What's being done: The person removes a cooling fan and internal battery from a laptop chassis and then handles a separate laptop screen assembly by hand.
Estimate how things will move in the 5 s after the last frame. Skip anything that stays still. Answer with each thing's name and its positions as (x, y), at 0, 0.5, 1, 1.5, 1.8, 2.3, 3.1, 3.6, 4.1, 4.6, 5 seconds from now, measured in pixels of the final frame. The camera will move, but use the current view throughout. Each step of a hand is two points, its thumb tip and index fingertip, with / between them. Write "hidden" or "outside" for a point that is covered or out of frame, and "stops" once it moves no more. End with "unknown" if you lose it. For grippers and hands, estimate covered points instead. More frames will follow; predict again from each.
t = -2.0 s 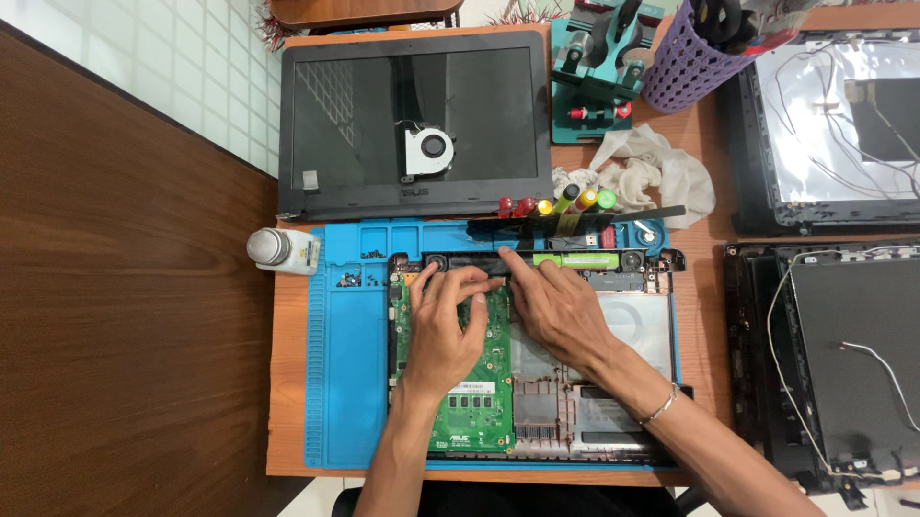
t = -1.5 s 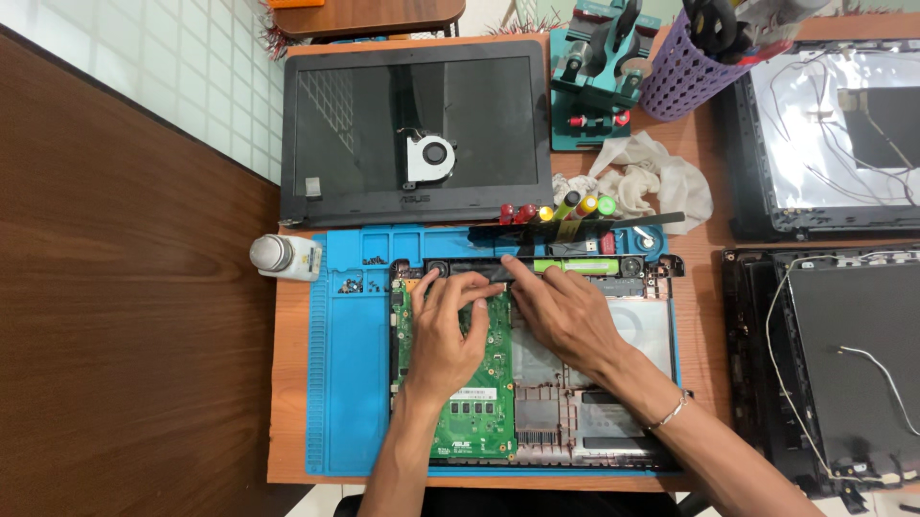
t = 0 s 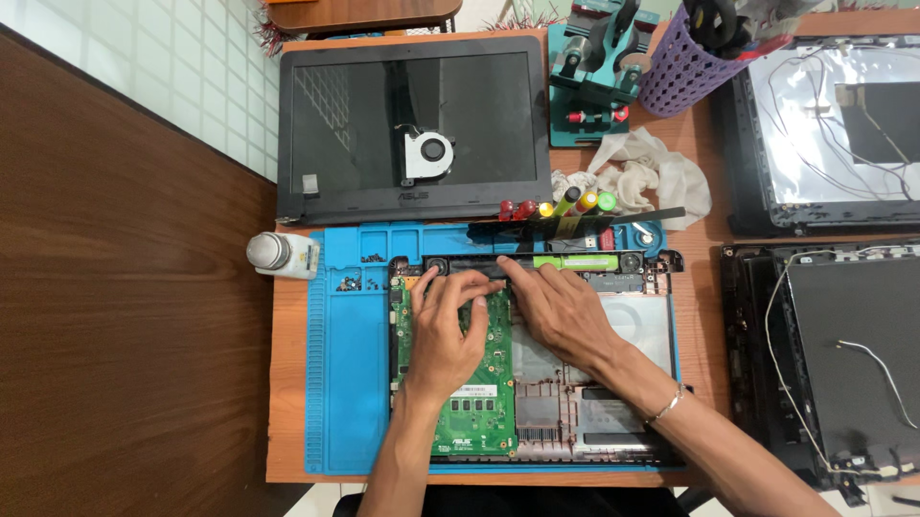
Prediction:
left hand: (481, 298)/(482, 281) (481, 299)/(482, 284) (481, 299)/(482, 284) (479, 298)/(480, 283) (480, 298)/(481, 283) (480, 297)/(481, 284) (466, 306)/(473, 295) (432, 360)/(436, 346) (400, 387)/(401, 370) (401, 382)/(404, 370) (384, 381)/(399, 370)
right hand: (519, 297)/(508, 255) (517, 296)/(503, 243) (524, 299)/(504, 251) (527, 299)/(505, 252) (525, 296)/(500, 242) (523, 296)/(510, 248) (549, 321)/(546, 283) (538, 368)/(533, 333) (517, 382)/(521, 329) stops

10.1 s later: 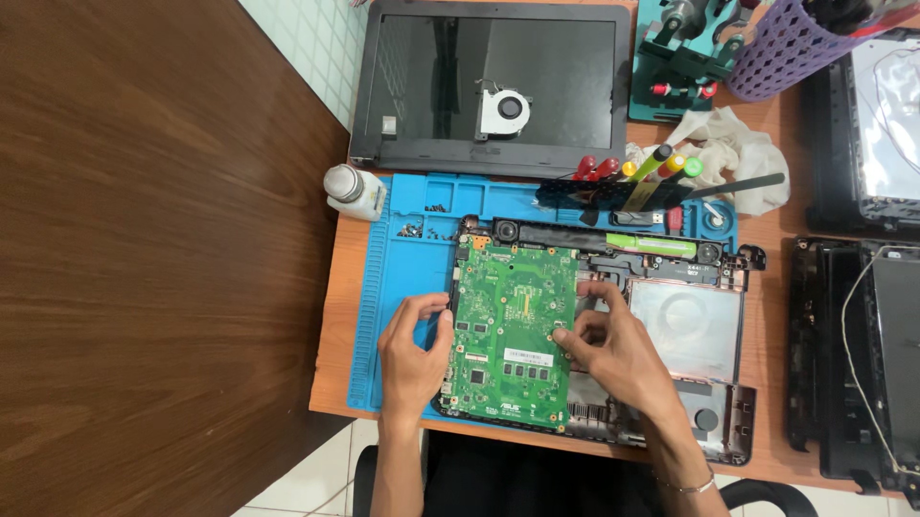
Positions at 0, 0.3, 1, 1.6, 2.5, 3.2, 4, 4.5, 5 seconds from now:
left hand: (447, 315)/(441, 299) (446, 314)/(440, 300) (453, 295)/(447, 287) (454, 283)/(451, 285) (453, 285)/(448, 286) (451, 285)/(449, 286) (477, 370)/(479, 326) (478, 356)/(471, 300) (475, 337)/(466, 296)
right hand: (557, 336)/(577, 294) (556, 335)/(572, 295) (560, 293)/(573, 298) (562, 292)/(574, 302) (552, 350)/(578, 291) (560, 340)/(575, 296) (572, 335)/(571, 292) (642, 270)/(654, 241) (632, 254)/(639, 237)

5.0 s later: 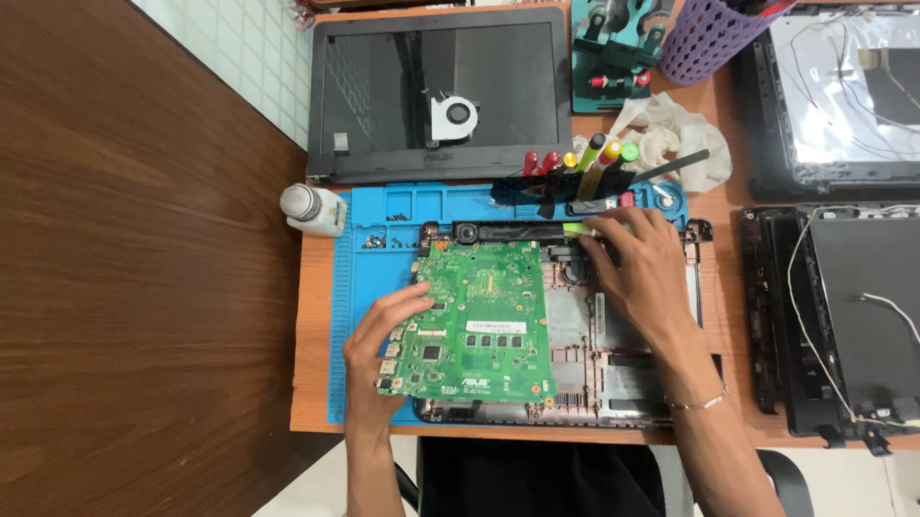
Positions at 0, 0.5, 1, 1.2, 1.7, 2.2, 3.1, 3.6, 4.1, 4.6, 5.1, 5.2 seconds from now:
green laptop motherboard: (476, 319) (489, 329) (492, 335) (495, 340) (444, 370) (501, 351) (478, 341) (451, 332) (448, 333) (416, 337) (392, 341) (393, 341)
left hand: (442, 336)/(428, 297) (444, 358)/(445, 314) (459, 362)/(445, 320) (460, 368)/(447, 327) (399, 386)/(387, 361) (469, 390)/(451, 348) (421, 353)/(415, 316) (395, 347)/(388, 313) (393, 347)/(386, 317) (360, 356)/(351, 327) (334, 363)/(326, 335) (336, 363)/(327, 334)
right hand: (585, 241)/(589, 223) (579, 238)/(594, 223) (579, 239)/(597, 226) (578, 239)/(598, 226) (579, 237)/(594, 223) (556, 311)/(547, 282) (545, 316)/(540, 278) (555, 256)/(555, 226) (557, 241)/(554, 227) (537, 252)/(541, 228) (542, 245)/(544, 226) (543, 242)/(546, 224)

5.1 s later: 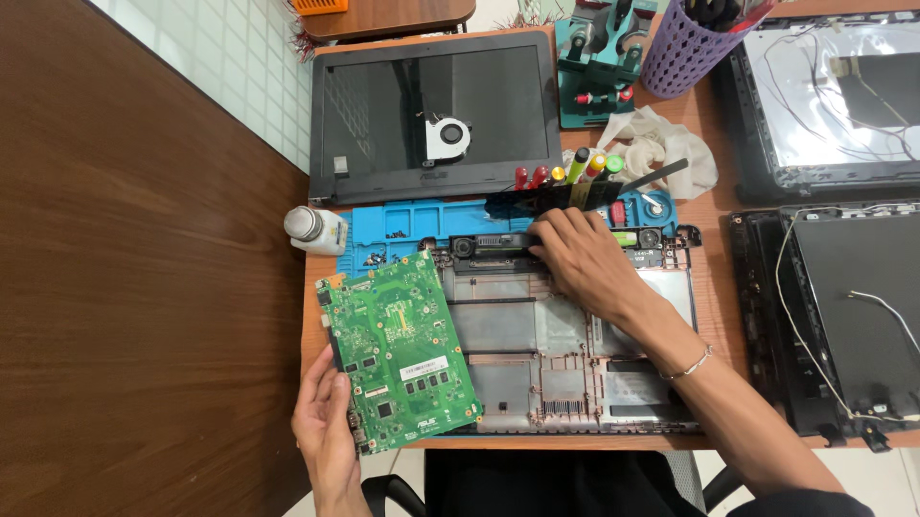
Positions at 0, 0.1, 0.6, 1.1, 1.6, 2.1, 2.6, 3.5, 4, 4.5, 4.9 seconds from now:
green laptop motherboard: (397, 352) (398, 351) (404, 350) (418, 344) (392, 310) (358, 215) (349, 80) (377, 117) (369, 128) (371, 117) (374, 119)
long green and black battery: (556, 240) (555, 241) (550, 234) (555, 282) (513, 295) (490, 196) (472, 40) (486, 116) (485, 108) stops
left hand: (342, 375)/(332, 348) (343, 375)/(334, 348) (349, 371)/(340, 344) (358, 366)/(351, 337) (328, 332)/(321, 306) (273, 223)/(277, 201) (279, 81)/(279, 62) (317, 114)/(318, 101) (315, 122)/(312, 115) (322, 113)/(316, 109) (325, 113)/(319, 109)
right hand: (535, 252)/(536, 233) (536, 249)/(537, 231) (547, 238)/(550, 211) (567, 261)/(557, 243) (523, 290)/(519, 250) (507, 197)/(508, 158) (481, 41)/(485, 24) (492, 118)/(500, 99) (497, 111)/(507, 104) (471, 131)/(506, 110) (471, 132)/(503, 119)

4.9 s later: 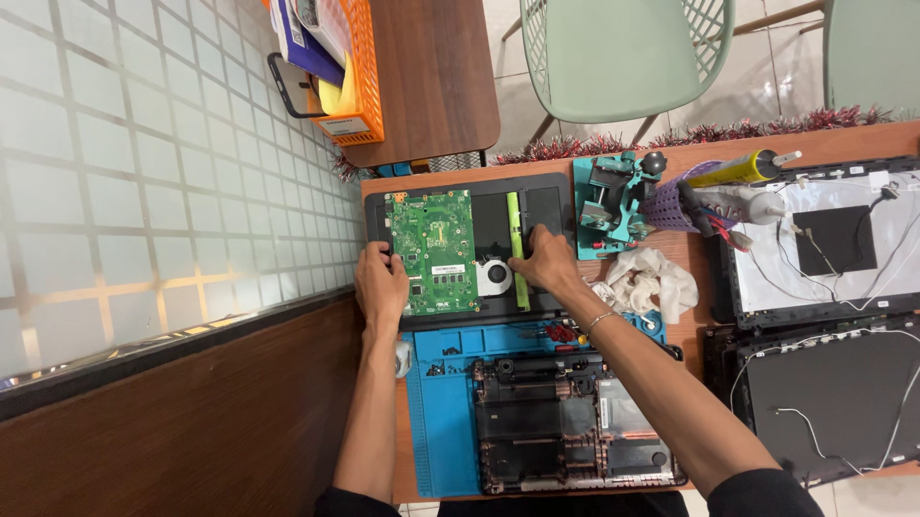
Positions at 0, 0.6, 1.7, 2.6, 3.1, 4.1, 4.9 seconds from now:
black laptop bottom chassis: (578, 421) (578, 421) (568, 418) (558, 397) (557, 398) (550, 406) (550, 408)
black stand holding screwdrivers: (572, 337) (572, 337) (572, 337) (572, 328) stops
left hand: (395, 256)/(387, 248) (414, 292)/(409, 276) (476, 415)/(466, 410) (526, 359)/(525, 354) (525, 341)/(521, 339) (526, 340)/(522, 334) (541, 344)/(543, 337)
right hand: (511, 263)/(535, 247) (542, 237)/(558, 222) (660, 408)/(671, 394) (649, 394)/(662, 381) (650, 396)/(654, 383) (647, 398)/(640, 383) (645, 399)/(638, 385)

